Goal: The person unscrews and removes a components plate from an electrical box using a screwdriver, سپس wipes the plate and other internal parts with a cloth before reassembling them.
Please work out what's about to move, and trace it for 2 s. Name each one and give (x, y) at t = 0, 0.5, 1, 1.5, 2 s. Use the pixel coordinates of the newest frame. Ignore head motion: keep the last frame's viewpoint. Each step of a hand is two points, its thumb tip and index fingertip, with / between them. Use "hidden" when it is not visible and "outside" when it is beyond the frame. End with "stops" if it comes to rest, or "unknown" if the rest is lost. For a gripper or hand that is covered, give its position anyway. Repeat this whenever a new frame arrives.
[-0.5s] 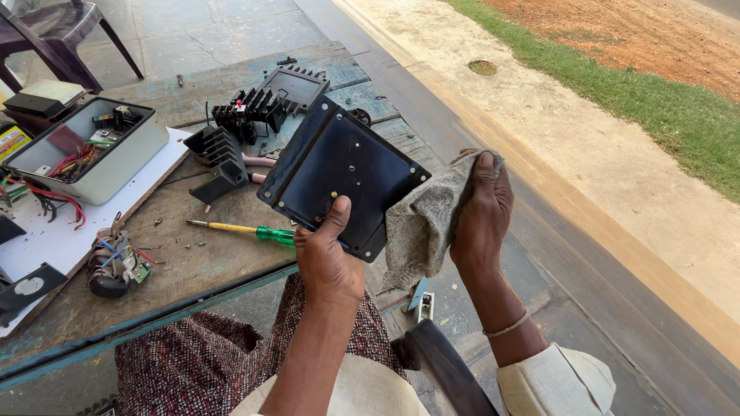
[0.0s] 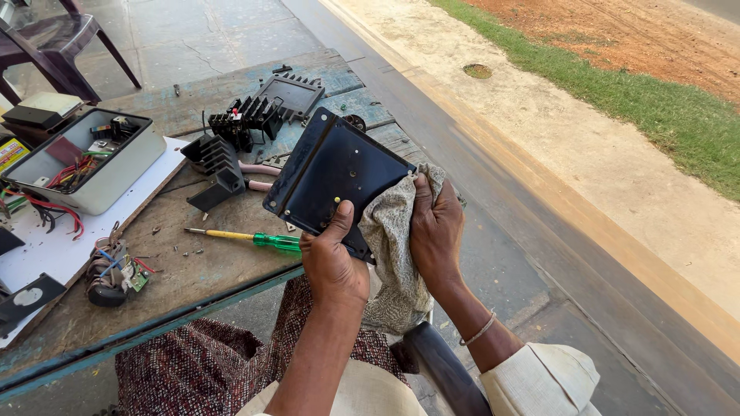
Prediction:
grey cloth rag: (395, 243) (394, 237) (385, 238) (398, 221) (388, 240)
left hand: (348, 207)/(331, 198) (342, 198)/(321, 184) (344, 200)/(328, 192) (347, 203)/(327, 194) (348, 198)/(330, 189)
right hand: (422, 176)/(415, 189) (406, 197)/(429, 176) (396, 192)/(407, 185) (419, 154)/(421, 158) (407, 173)/(413, 179)

